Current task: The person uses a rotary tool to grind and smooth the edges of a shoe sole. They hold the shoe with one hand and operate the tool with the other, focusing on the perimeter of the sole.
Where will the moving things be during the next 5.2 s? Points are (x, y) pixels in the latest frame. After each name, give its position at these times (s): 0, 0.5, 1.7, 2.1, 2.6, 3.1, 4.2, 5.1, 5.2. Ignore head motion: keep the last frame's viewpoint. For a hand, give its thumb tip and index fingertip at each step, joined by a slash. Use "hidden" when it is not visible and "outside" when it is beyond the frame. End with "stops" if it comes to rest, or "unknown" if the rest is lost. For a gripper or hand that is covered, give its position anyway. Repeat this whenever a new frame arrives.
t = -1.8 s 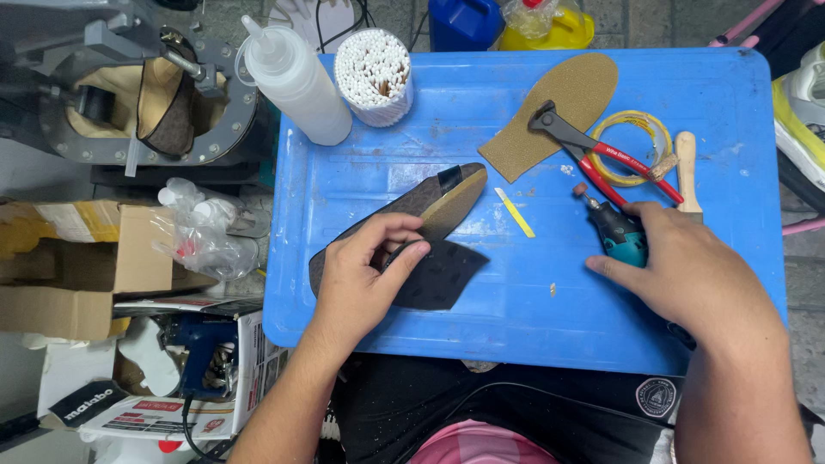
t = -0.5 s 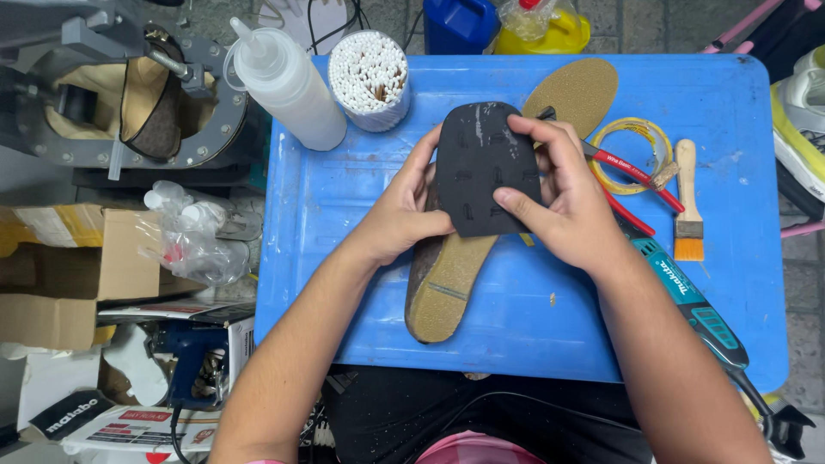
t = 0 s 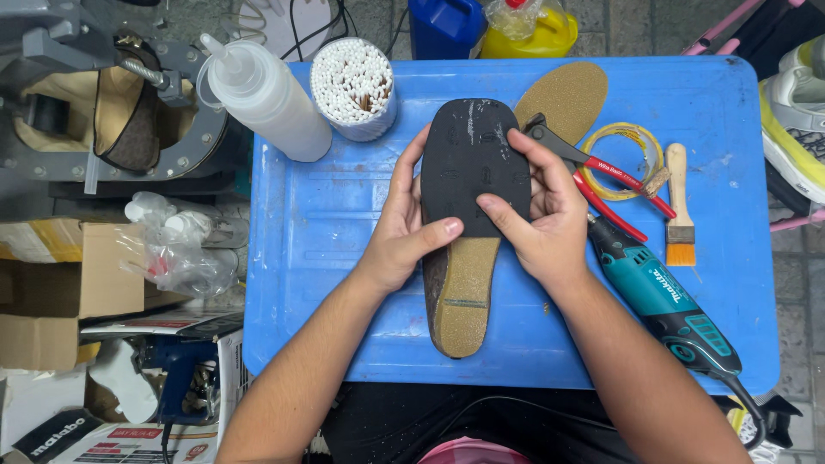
brown flat shoe with tan sole: (467, 250) (469, 253) (473, 259) (488, 241) (488, 247) (483, 247) (477, 247) stops
black rubber half sole: (474, 168) (475, 168) (484, 170) (511, 180) (522, 190) (510, 196) (520, 184) (505, 198) (506, 199)
left hand: (456, 229)/(429, 128) (466, 223)/(431, 128) (463, 248)/(426, 130) (476, 252)/(450, 150) (486, 244)/(467, 152) (480, 229)/(455, 145) (484, 228)/(435, 132) (471, 234)/(465, 163) (471, 233)/(463, 162)
right hand: (483, 202)/(515, 136) (488, 206)/(506, 152) (488, 232)/(504, 148) (506, 220)/(500, 165) (546, 219)/(510, 146) (544, 232)/(496, 147) (512, 236)/(518, 149) (455, 261)/(511, 152) (457, 258)/(512, 153)

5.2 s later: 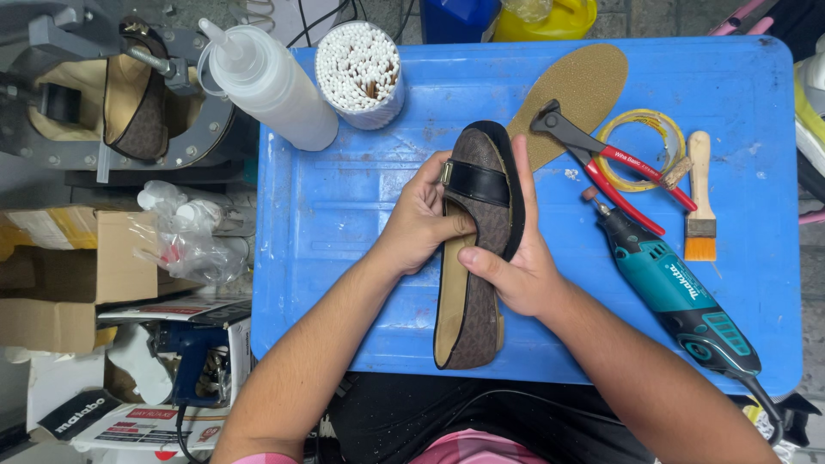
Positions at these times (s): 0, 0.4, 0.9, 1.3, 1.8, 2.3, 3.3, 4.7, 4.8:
brown flat shoe with tan sole: (480, 240) (479, 239) (482, 234) (475, 233) (447, 242) (429, 245) stops
black rubber half sole: (516, 191) (519, 192) (522, 187) (508, 174) (494, 178) (489, 190) (511, 187) (654, 119) (654, 119)
left hand: (479, 226)/(471, 153) (484, 225)/(471, 153) (488, 219)/(460, 130) (480, 207)/(446, 120) (473, 194)/(477, 145) (467, 198)/(491, 155) (452, 224)/(479, 236) (419, 194)/(410, 150) (421, 193)/(406, 156)
right hand: (464, 252)/(522, 143) (470, 246)/(512, 149) (474, 234)/(513, 139) (461, 266)/(500, 154) (481, 226)/(503, 150) (461, 249)/(507, 153) (510, 202)/(548, 151) (631, 291)/(682, 243) (630, 300)/(670, 261)

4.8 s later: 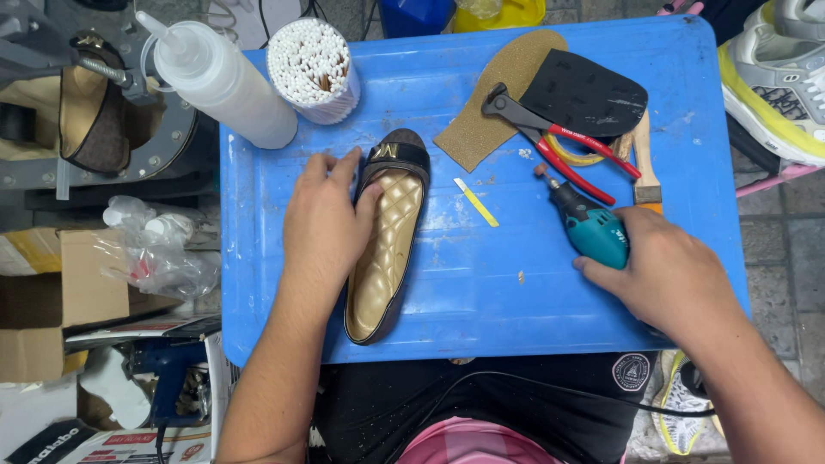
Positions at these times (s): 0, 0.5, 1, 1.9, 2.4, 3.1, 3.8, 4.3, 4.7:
brown flat shoe with tan sole: (388, 236) (396, 278) (396, 278) (399, 326) (401, 329) (392, 335) (399, 344) stops
teal Makita rotary tool: (603, 242) (529, 259) (517, 183) (613, 293) (559, 351) (555, 332) (572, 299) (542, 319) (548, 316)
left hand: (377, 180)/(360, 145) (461, 140)/(446, 131) (530, 286)/(510, 211) (408, 321)/(439, 250) (392, 335)/(428, 268) (408, 320)/(451, 202) (421, 336)/(488, 226) (408, 328)/(492, 227) (416, 321)/(490, 224)
right hand: (585, 268)/(618, 229) (530, 223)/(481, 237) (526, 150)/(481, 148) (592, 296)/(588, 231) (532, 359)/(539, 282) (534, 339)/(537, 270) (547, 316)/(561, 243) (520, 330)/(529, 260) (518, 330)/(530, 257)

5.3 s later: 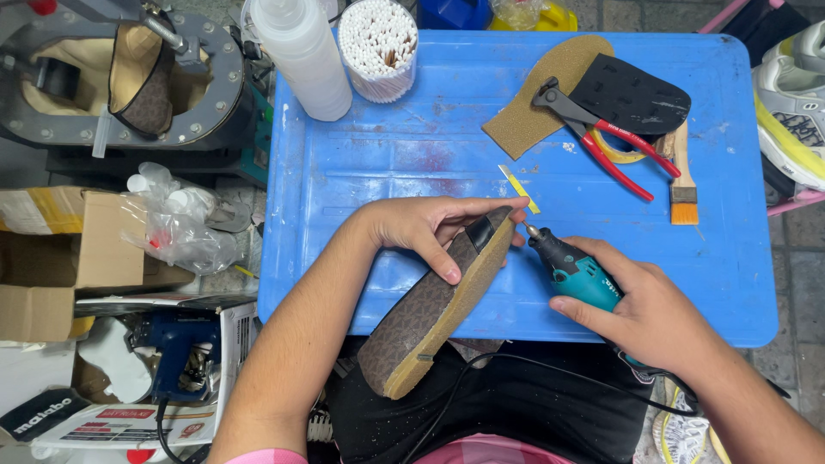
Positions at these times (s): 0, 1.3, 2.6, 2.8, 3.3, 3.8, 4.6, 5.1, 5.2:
teal Makita rotary tool: (589, 284) (594, 289) (569, 293) (568, 288) (563, 295) (562, 297) (565, 292) (572, 283) (569, 286)
right hand: (549, 304)/(563, 240) (562, 311)/(576, 253) (534, 311)/(547, 265) (529, 301)/(543, 256) (525, 311)/(536, 260) (524, 313)/(538, 261) (529, 304)/(545, 257) stops

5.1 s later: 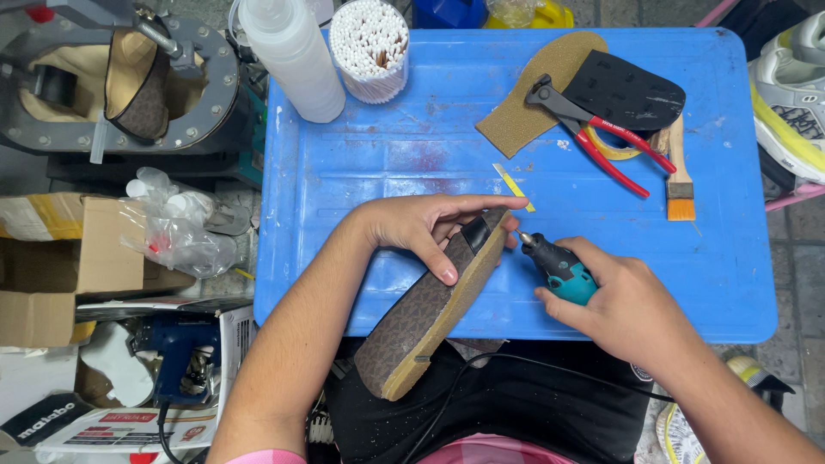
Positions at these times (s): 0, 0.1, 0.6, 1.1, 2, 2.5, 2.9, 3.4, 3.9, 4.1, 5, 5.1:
brown flat shoe with tan sole: (433, 302) (433, 301) (433, 302) (433, 303) (433, 302) (435, 301) (436, 301) (436, 301) (436, 303) (437, 302) (440, 298) (455, 280)
teal Makita rotary tool: (572, 282) (569, 286) (552, 314) (552, 319) (556, 310) (550, 325) (567, 301) (559, 313) (558, 311) (552, 321) (571, 310) (589, 293)
left hand: (449, 289)/(526, 203) (450, 291)/(530, 205) (450, 288)/(526, 204) (452, 287)/(526, 203) (457, 283)/(526, 198) (454, 279)/(524, 199) (456, 283)/(527, 198) (454, 281)/(526, 199) (456, 284)/(528, 199) (456, 279)/(524, 200) (462, 277)/(520, 180) (471, 266)/(514, 160)
right hand: (535, 297)/(551, 249) (532, 300)/(546, 252) (518, 327)/(528, 275) (525, 331)/(528, 272) (526, 322)/(539, 265) (529, 339)/(528, 284) (533, 313)/(548, 262) (528, 327)/(539, 273) (528, 323)/(542, 267) (521, 332)/(532, 277) (541, 323)/(550, 268) (565, 312)/(564, 260)

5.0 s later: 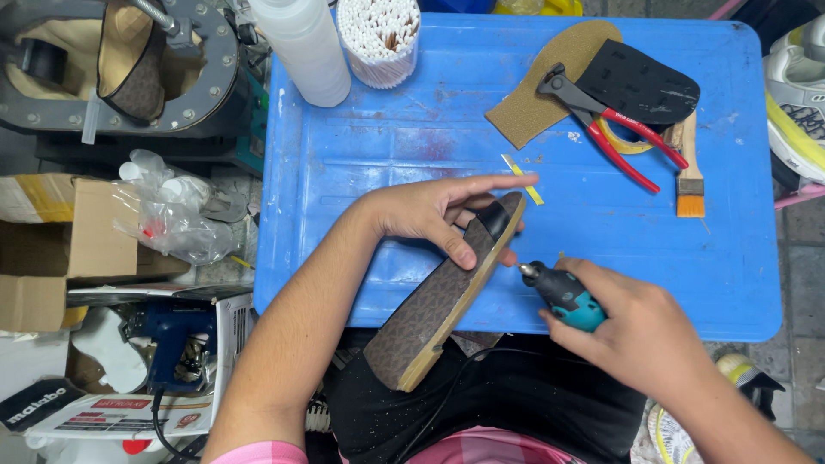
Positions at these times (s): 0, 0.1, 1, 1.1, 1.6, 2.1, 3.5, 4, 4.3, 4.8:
brown flat shoe with tan sole: (446, 291) (462, 273) (454, 285) stops
teal Makita rotary tool: (579, 307) (597, 290) (583, 283) (581, 282) (576, 283) (567, 297) (571, 286) (564, 298) stops
left hand: (469, 270)/(531, 173) (479, 260)/(526, 153) (476, 263)/(526, 168) stops
right hand: (547, 319)/(558, 264) (571, 308)/(573, 257) (559, 304)/(559, 243) (558, 302)/(558, 242) (556, 303)/(556, 249) (550, 318)/(543, 263) (541, 310)/(542, 252) (544, 320)/(537, 263) stops

